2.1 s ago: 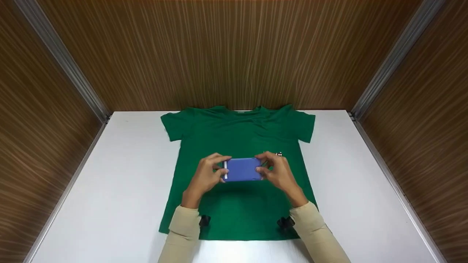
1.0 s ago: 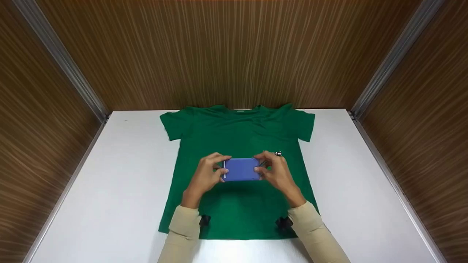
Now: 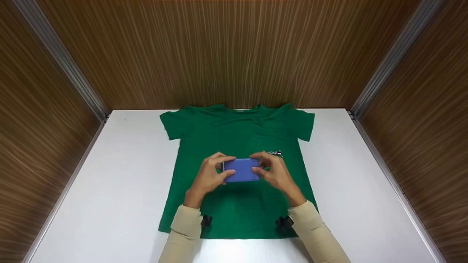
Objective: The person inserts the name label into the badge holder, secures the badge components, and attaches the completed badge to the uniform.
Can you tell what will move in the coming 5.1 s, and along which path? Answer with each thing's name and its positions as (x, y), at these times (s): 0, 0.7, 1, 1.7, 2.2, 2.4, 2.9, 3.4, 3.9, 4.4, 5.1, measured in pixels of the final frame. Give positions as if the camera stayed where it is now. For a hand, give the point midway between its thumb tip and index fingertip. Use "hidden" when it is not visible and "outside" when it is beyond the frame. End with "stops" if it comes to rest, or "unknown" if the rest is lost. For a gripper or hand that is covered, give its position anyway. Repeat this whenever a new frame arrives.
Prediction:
left hand: (239, 163) (240, 164) (240, 163) (249, 171) (246, 172) (243, 171) (240, 171) stops
right hand: (255, 161) (254, 163) (254, 161) (256, 157) (256, 157) (259, 156) (273, 150) stops

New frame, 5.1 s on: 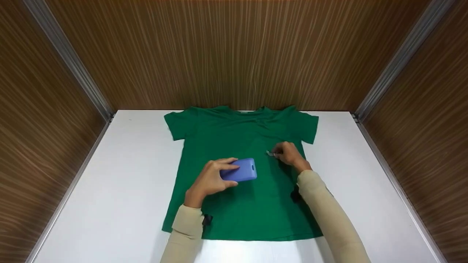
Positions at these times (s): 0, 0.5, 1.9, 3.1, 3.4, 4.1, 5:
metal badge clip with clear strap: (276, 155) (276, 154) (271, 158) (265, 166) (263, 167) (261, 165) (256, 166)
right hand: (278, 152) (278, 151) (274, 157) (267, 164) (266, 164) (263, 164) (259, 164)

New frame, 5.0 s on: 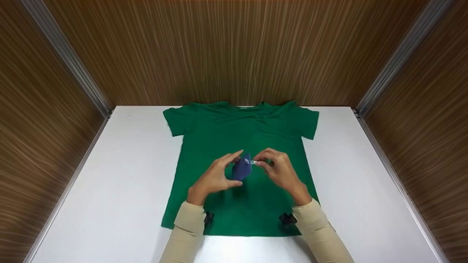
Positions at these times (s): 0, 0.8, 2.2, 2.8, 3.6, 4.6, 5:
purple badge holder frame: (242, 167) (248, 169) (247, 177) (245, 178) (243, 183) stops
purple badge back cover: (242, 167) (247, 169) hidden hidden (243, 183) stops
metal badge clip with clear strap: (255, 162) (256, 162) (254, 169) (254, 169) (254, 172) stops
left hand: (247, 164) (247, 165) (251, 164) (251, 167) (253, 174) stops
right hand: (258, 160) (260, 160) (256, 167) (255, 168) (253, 173) stops

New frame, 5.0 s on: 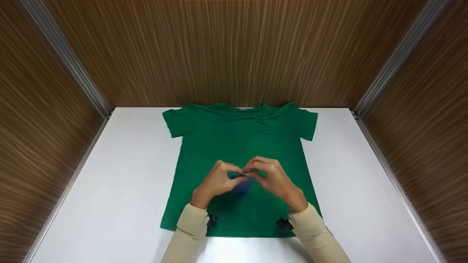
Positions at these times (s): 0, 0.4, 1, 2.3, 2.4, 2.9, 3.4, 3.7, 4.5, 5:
purple badge holder frame: (241, 184) (240, 186) (241, 187) (239, 188) (239, 188) (236, 191) (235, 192) (235, 192) (242, 184) (241, 186)
purple badge back cover: (241, 184) (240, 186) (241, 187) (239, 188) (239, 188) (236, 191) (235, 192) (235, 192) (242, 184) (241, 186)

